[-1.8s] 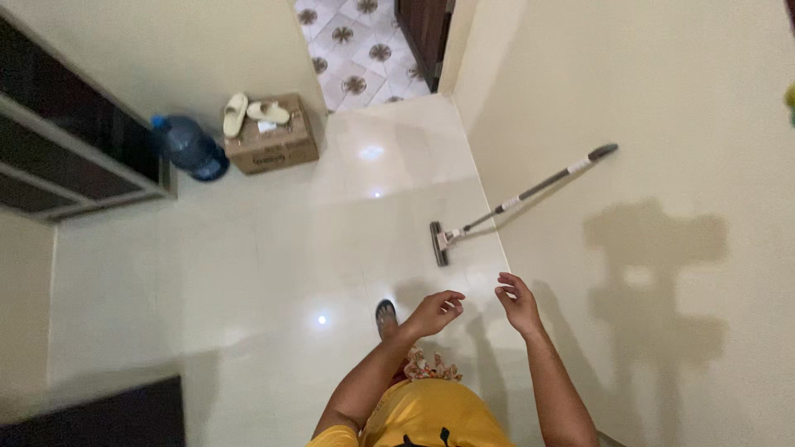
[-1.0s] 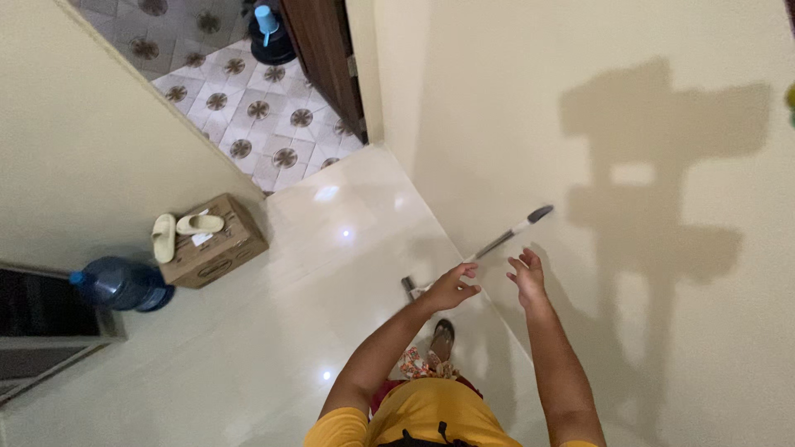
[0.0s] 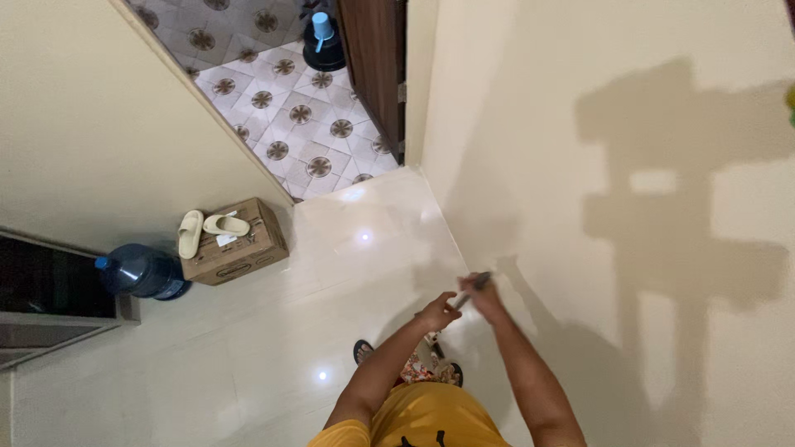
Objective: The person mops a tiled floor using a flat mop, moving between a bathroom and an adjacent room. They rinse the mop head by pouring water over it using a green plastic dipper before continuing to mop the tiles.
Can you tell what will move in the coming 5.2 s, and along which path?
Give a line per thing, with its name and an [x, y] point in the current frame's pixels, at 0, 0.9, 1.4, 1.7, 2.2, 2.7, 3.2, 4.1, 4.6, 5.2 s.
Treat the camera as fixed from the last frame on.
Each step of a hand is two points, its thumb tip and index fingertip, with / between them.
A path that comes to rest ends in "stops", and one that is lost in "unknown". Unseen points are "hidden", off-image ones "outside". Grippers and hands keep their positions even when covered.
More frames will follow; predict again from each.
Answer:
flat mop with grey and white handle: [451, 310] [367, 277] [359, 217] [367, 195] [350, 165] [352, 154] [332, 138] [302, 114] [263, 99] [233, 78]
left hand: [464, 313]/[456, 291] [364, 265]/[371, 269] [366, 204]/[364, 204] [371, 187]/[369, 189] [338, 147]/[352, 157] [349, 128]/[353, 133] [338, 102]/[337, 107] [317, 80]/[315, 85] [264, 60]/[267, 68] [239, 31]/[239, 35]
right hand: [457, 276]/[463, 280] [336, 302]/[350, 300] [344, 220]/[352, 217] [345, 190]/[346, 188] [324, 153]/[324, 150] [341, 131]/[346, 141] [344, 121]/[347, 121] [319, 92]/[312, 87] [269, 71]/[265, 73] [244, 41]/[240, 46]

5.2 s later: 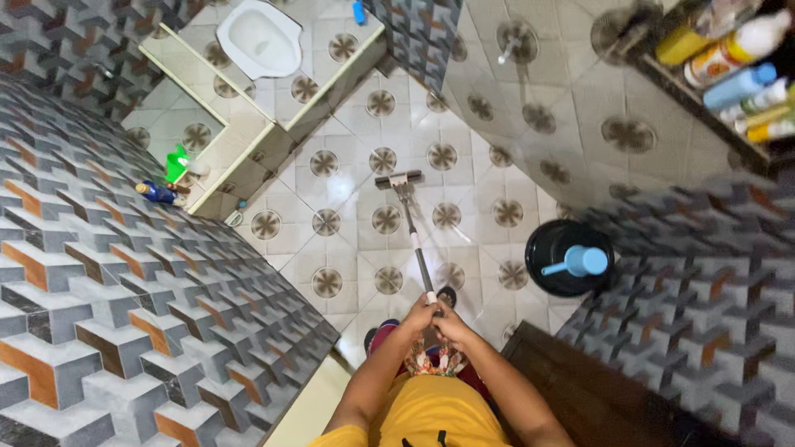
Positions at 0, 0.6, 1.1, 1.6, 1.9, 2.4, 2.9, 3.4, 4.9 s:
flat mop with grey and white handle: [416, 242] [424, 232] [412, 171] [405, 141] [402, 152] [378, 174] [311, 198] [266, 219] [209, 243]
left hand: [444, 298]/[443, 290] [450, 271]/[446, 264] [429, 180]/[418, 180] [396, 126]/[390, 114] [400, 112]/[405, 116] [345, 128]/[350, 130] [252, 152]/[272, 156] [186, 195]/[203, 190] [130, 256]/[143, 276]
right hand: [429, 320]/[429, 296] [443, 288]/[441, 280] [419, 198]/[416, 190] [407, 147]/[406, 144] [401, 140]/[404, 146] [380, 138]/[374, 143] [297, 146]/[290, 148] [257, 138]/[251, 143] [156, 235]/[110, 237]

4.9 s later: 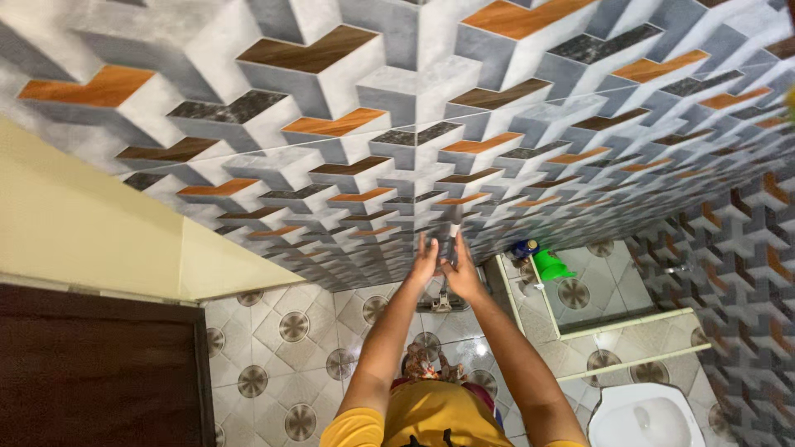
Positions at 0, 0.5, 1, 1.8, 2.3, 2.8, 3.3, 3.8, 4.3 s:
flat mop with grey and white handle: [448, 258] [438, 280] stops
green plastic dipper: [550, 267] [550, 267] [550, 267] [550, 267] [550, 267] [550, 267] [552, 265] [571, 276] [580, 298]
left hand: [436, 237]/[425, 228] [500, 282]/[494, 264] [586, 330]/[582, 319] [595, 323]/[594, 302] [564, 308]/[556, 285] [551, 292]/[536, 273] [551, 284]/[542, 269] [560, 290]/[560, 274] [560, 302]/[567, 291]
right hand: [442, 262]/[460, 231] [496, 283]/[512, 259] [599, 336]/[608, 322] [597, 339]/[606, 334] [583, 332]/[591, 321] [565, 317]/[570, 310] [564, 317]/[566, 308] [573, 322]/[580, 313] [576, 332]/[588, 347]

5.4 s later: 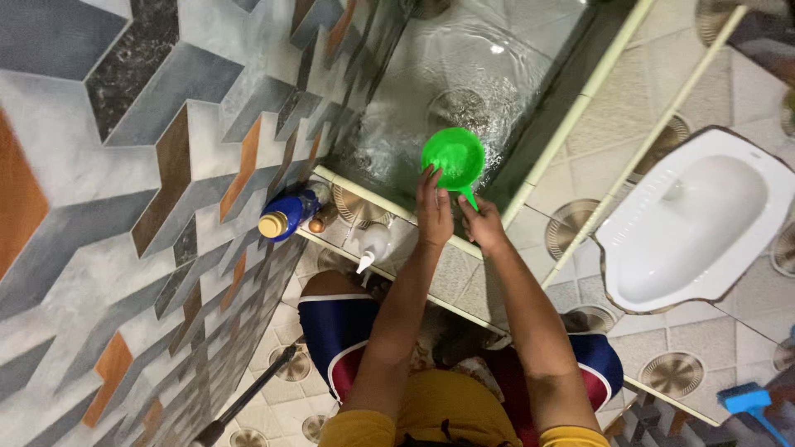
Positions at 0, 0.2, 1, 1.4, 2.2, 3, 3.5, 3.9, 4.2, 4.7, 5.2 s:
flat mop with grey and white handle: [270, 371] [270, 371] [270, 371] [232, 341] [288, 407] outside outside outside outside outside outside
green plastic dipper: [452, 160] [481, 164] outside outside outside outside outside outside outside outside outside
left hand: [443, 188]/[439, 167] [460, 202]/[455, 176] [377, 428]/[375, 397] outside outside outside outside outside outside outside outside
right hand: [461, 197]/[455, 206] [481, 208]/[477, 215] outside outside outside outside outside outside outside outside outside

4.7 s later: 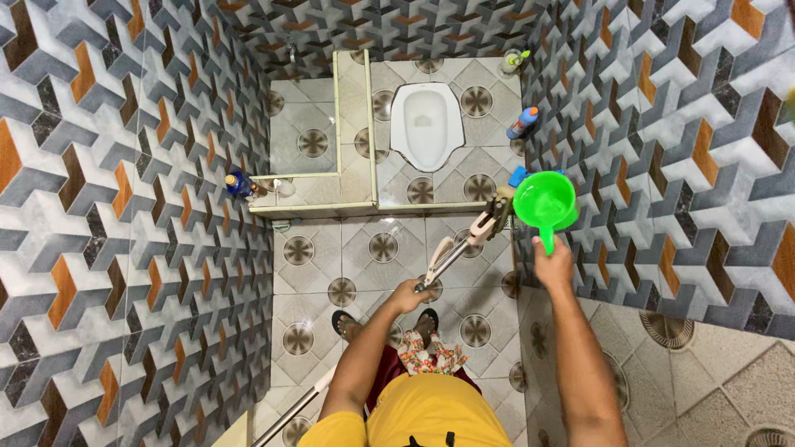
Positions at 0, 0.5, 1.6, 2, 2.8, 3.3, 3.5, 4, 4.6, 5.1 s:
flat mop with grey and white handle: [379, 329] [393, 309] [288, 421] outside [309, 441] outside outside [324, 427] [349, 416] [376, 367]
green plastic dipper: [545, 202] [569, 194] [398, 189] [345, 177] [370, 192] [400, 270] [384, 211] [276, 117] stops
left hand: [436, 293]/[436, 291] [453, 282]/[446, 286] [323, 349]/[319, 354] [299, 370]/[298, 377] [294, 367]/[289, 362] [288, 382]/[282, 376] [287, 384]/[282, 377] [335, 373]/[324, 357] [386, 389]/[377, 355] [374, 386]/[374, 368]
right hand: [535, 238]/[543, 239] [562, 228]/[569, 233] [368, 264]/[382, 255] [324, 268]/[327, 256] [324, 291]/[326, 286] [344, 319]/[349, 321] [320, 281]/[329, 274] [315, 341]/[317, 309] [412, 289]/[423, 275] [448, 303]/[456, 293]

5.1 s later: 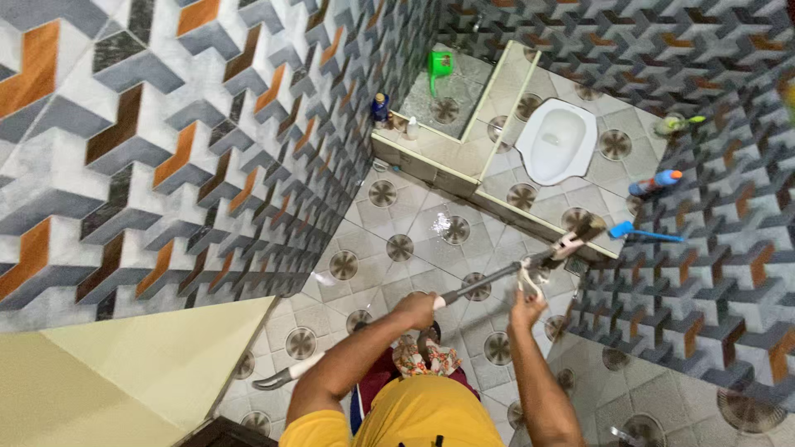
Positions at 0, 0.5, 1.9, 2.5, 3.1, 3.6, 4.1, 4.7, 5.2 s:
flat mop with grey and white handle: [439, 302] [449, 330] [309, 344] [322, 300] [352, 291] [336, 311] [326, 369] [313, 389] [327, 378]
left hand: [430, 316]/[435, 303] [439, 348]/[441, 334] [283, 409]/[278, 402] [316, 348]/[309, 356] [328, 342]/[333, 339] [284, 371]/[304, 358] [254, 424]/[277, 410] outside/[267, 437] [261, 434]/[283, 420]
right hand: [532, 283]/[541, 281] [553, 282]/[548, 282] [331, 337]/[330, 325] [358, 320]/[357, 313] [323, 333]/[338, 323] [287, 357]/[297, 348] [260, 406]/[270, 395] [247, 428]/[262, 415] [266, 411]/[280, 404]

